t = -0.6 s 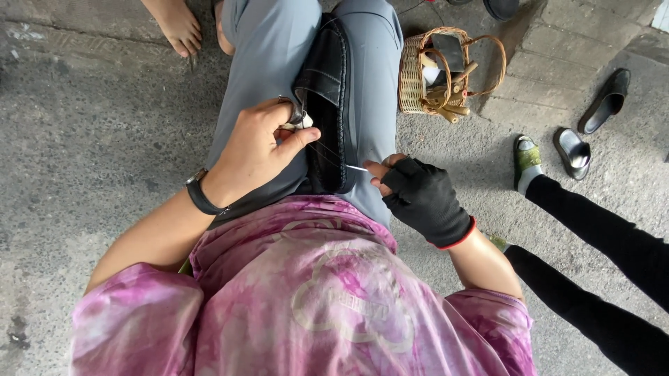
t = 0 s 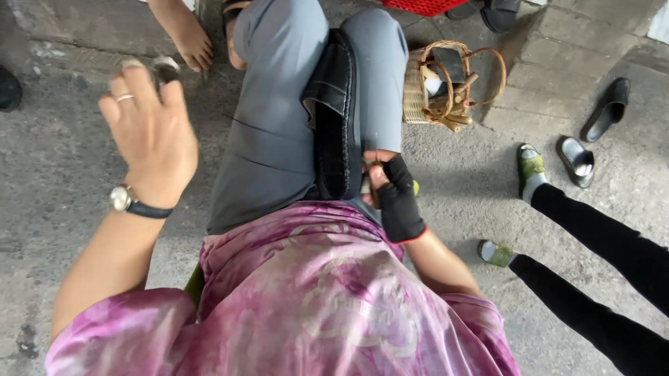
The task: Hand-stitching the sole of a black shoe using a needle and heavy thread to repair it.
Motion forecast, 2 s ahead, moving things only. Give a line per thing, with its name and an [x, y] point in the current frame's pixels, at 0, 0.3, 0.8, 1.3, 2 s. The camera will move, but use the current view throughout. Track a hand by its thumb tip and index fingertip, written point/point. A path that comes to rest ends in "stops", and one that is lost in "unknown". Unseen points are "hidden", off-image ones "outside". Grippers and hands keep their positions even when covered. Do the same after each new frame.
black leather slide shoe: [334, 113] [324, 108] [324, 113] [332, 115] [332, 95]
stitching awl needle: [375, 165] [352, 147] [363, 150] [376, 141] [397, 123]
heavy black thread: [251, 127] [219, 163] [233, 143] [250, 135] [215, 139]
left hand: [189, 107]/[184, 92] [338, 196]/[333, 139] [335, 203]/[317, 142] [345, 182]/[333, 132] [392, 141]/[373, 132]
right hand: [373, 169]/[367, 157] [354, 166]/[343, 157] [369, 150]/[359, 142] [374, 141]/[365, 126] [394, 126]/[391, 106]

